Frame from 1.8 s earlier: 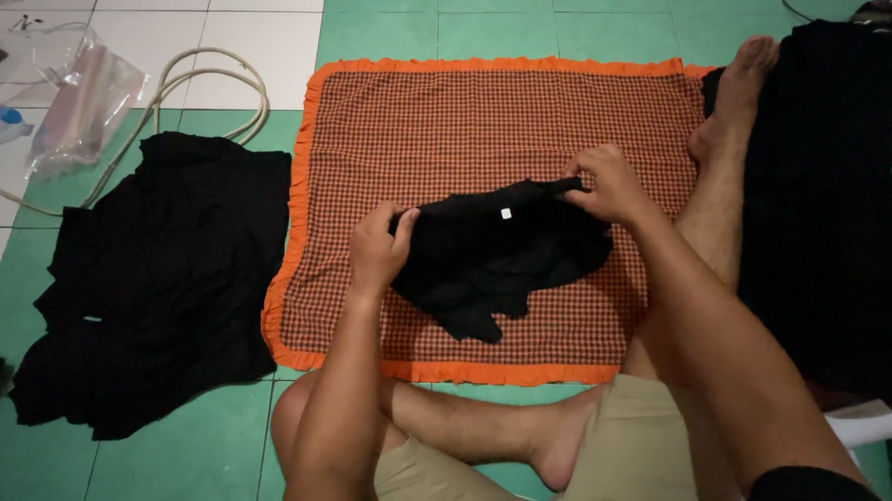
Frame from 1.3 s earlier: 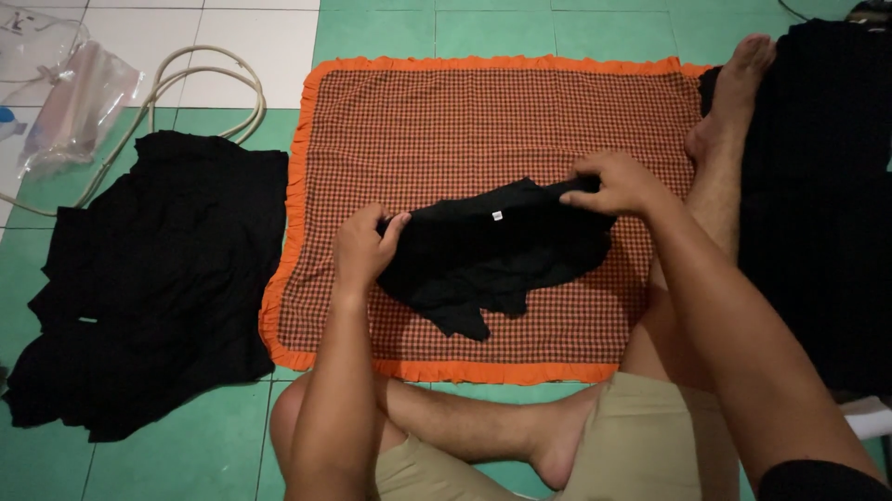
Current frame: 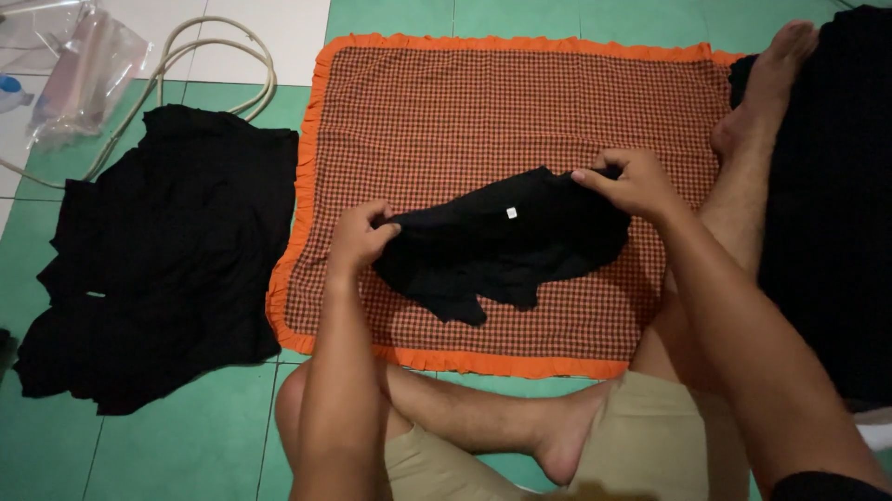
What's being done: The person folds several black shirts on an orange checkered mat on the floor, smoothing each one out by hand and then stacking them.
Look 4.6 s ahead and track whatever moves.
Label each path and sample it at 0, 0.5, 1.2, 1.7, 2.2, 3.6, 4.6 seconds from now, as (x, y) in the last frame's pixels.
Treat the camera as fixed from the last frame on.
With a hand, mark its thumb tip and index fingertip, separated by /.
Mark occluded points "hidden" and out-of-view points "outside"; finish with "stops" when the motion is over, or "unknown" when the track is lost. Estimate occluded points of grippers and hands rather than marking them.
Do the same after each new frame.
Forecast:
black shirt: (502, 244) (474, 236) (519, 222) (517, 228) (517, 243) (520, 217) (494, 198)
left hand: (398, 224)/(391, 223) (332, 195)/(330, 199) (465, 195)/(465, 161) (435, 247)/(421, 242) (464, 246)/(462, 218) (494, 271)/(517, 253) (437, 224)/(429, 232)
right hand: (576, 172)/(592, 181) (467, 311)/(477, 299) (425, 297)/(435, 284) (466, 232)/(465, 233) (475, 222)/(462, 204) (566, 150)/(548, 147) (488, 86)/(484, 46)

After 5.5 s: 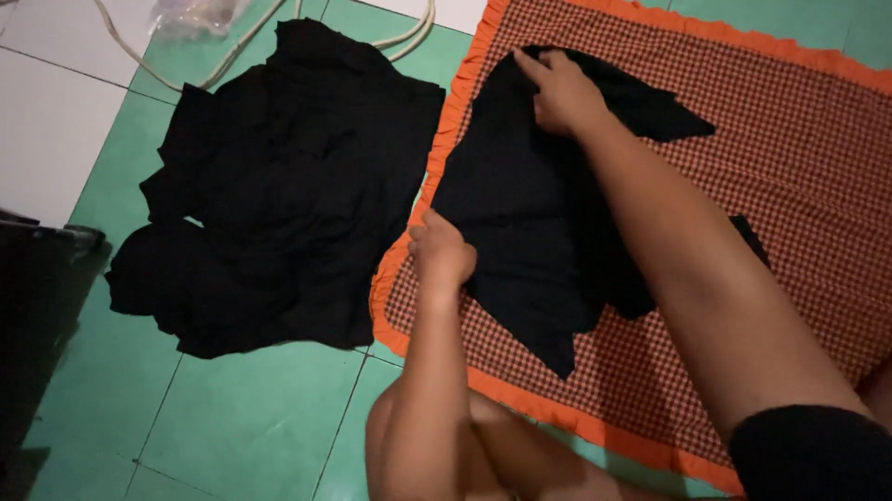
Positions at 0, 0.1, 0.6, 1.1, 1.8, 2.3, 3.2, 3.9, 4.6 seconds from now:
black shirt: (537, 216) (535, 215) (558, 198) (566, 196) (572, 198) (592, 212) (588, 205) stops
left hand: (458, 250)/(427, 218) (462, 246)/(434, 218) (446, 243)/(417, 216) (457, 239)/(427, 209) (557, 296)/(551, 289) (512, 314)/(486, 299) (582, 275)/(572, 212) (630, 318)/(626, 317) (630, 332)/(638, 309)
right hand: (538, 96)/(517, 50) (531, 122)/(517, 96) (491, 300)/(496, 281) (480, 295)/(490, 287) (652, 320)/(663, 295) (701, 328)/(702, 314) outside/(865, 172) (734, 198)/(736, 188) (736, 247)/(721, 221)

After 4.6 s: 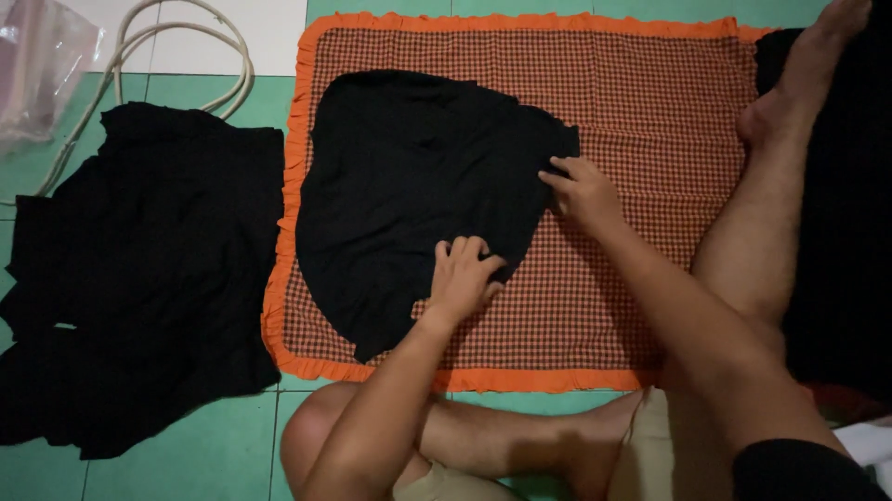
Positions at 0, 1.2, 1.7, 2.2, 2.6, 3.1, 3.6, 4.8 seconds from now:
black shirt: (425, 195) (450, 201) (449, 211) (456, 211) (455, 207) (465, 205) (439, 209) (504, 250)
left hand: (498, 288)/(498, 266) (507, 279)/(486, 280) (552, 194)/(557, 178) (559, 167)/(562, 173) (572, 163)/(569, 173) (624, 168)/(642, 161) (520, 160)/(529, 154) (575, 197)/(578, 205)
right hand: (560, 189)/(539, 172) (604, 263)/(610, 246) (595, 238)/(609, 220) (626, 239)/(603, 210) (643, 257)/(621, 234) (648, 269)/(627, 238) (618, 260)/(619, 220) (577, 227)/(592, 192)

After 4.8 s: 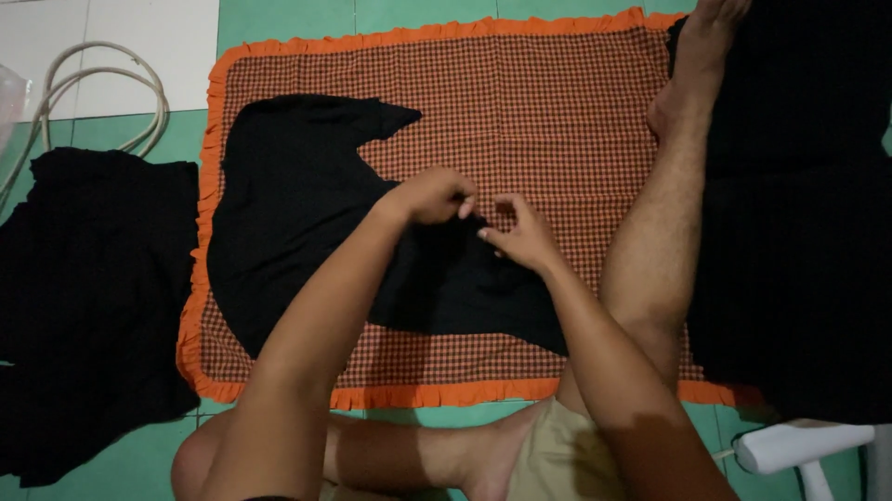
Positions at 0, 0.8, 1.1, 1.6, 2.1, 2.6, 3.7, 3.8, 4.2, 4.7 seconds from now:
black shirt: (404, 264) (393, 242) (395, 233) (405, 219) (401, 223) (415, 214) (393, 214) (392, 215) (389, 216) (384, 221)
left hand: (466, 208)/(468, 216) (404, 175)/(407, 164) (406, 153)/(400, 145) (405, 171)/(401, 144) (322, 166)/(326, 132) (301, 129)/(298, 128) (303, 329)/(299, 313) (293, 333)/(295, 318) (257, 275)/(249, 283) (236, 263)/(220, 270)
right hand: (479, 236)/(497, 199) (537, 187)/(547, 153) (553, 154)/(558, 123) (551, 131)/(562, 91) (524, 147)/(526, 117) (537, 128)/(544, 118) (415, 302)/(419, 287) (411, 314)/(420, 304) (386, 268)/(392, 258) (275, 178)/(259, 156)

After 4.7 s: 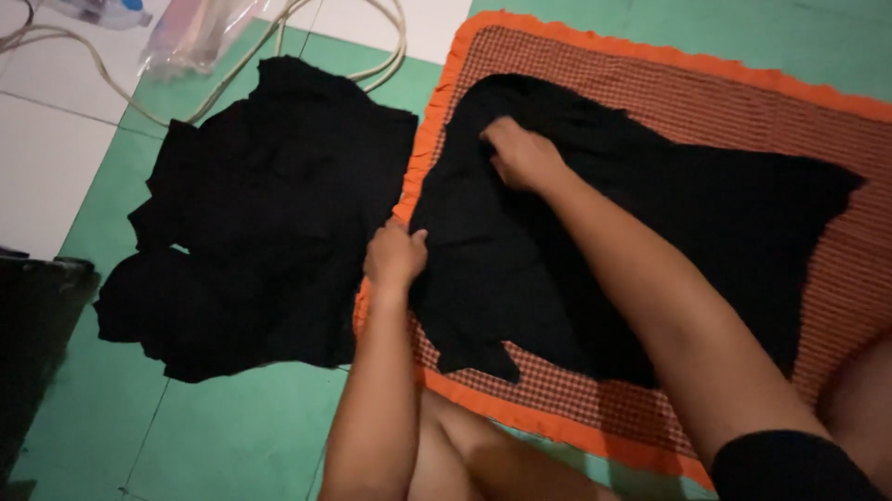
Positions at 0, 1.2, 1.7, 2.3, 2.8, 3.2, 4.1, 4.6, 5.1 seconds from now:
black shirt: (585, 244) (561, 243) (595, 245) (596, 245) (597, 244) (582, 237) (591, 237) (594, 238) (598, 248)
left hand: (425, 234)/(399, 232) (387, 236)/(381, 231) (395, 257)/(375, 250) (373, 251)/(364, 248) (414, 245)/(385, 225) (550, 364)/(554, 339) (549, 358)/(556, 339) (546, 369)/(544, 350) (643, 257)/(644, 235)
right hand: (492, 162)/(488, 135) (451, 116)/(433, 95) (425, 330)/(435, 298) (395, 331)/(401, 326) (532, 310)/(529, 296) (742, 358)/(785, 346) (750, 369)/(736, 368) (738, 421)/(749, 433) (771, 301)/(785, 265)

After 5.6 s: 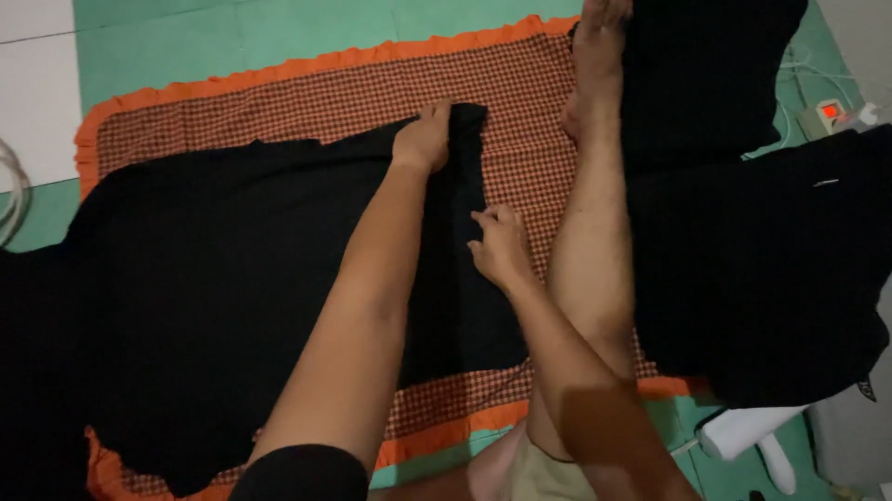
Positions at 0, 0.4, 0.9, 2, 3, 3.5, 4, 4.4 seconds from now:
black shirt: (300, 285) (291, 281) (263, 284) (308, 273) (305, 288) (306, 288) (281, 296) (293, 288)
left hand: (439, 143)/(446, 98) (427, 125)/(440, 106) (432, 79)/(428, 55) (392, 245)/(386, 222) (279, 430)/(273, 408) (184, 367)/(164, 360) (198, 349)/(142, 308) (235, 351)/(191, 308)
right hand: (472, 243)/(474, 214) (479, 235)/(473, 219) (498, 226)/(491, 214) (480, 236)/(481, 221) (490, 385)/(484, 373) (443, 353)/(449, 333) (274, 221)/(274, 195) (183, 178)/(169, 139)

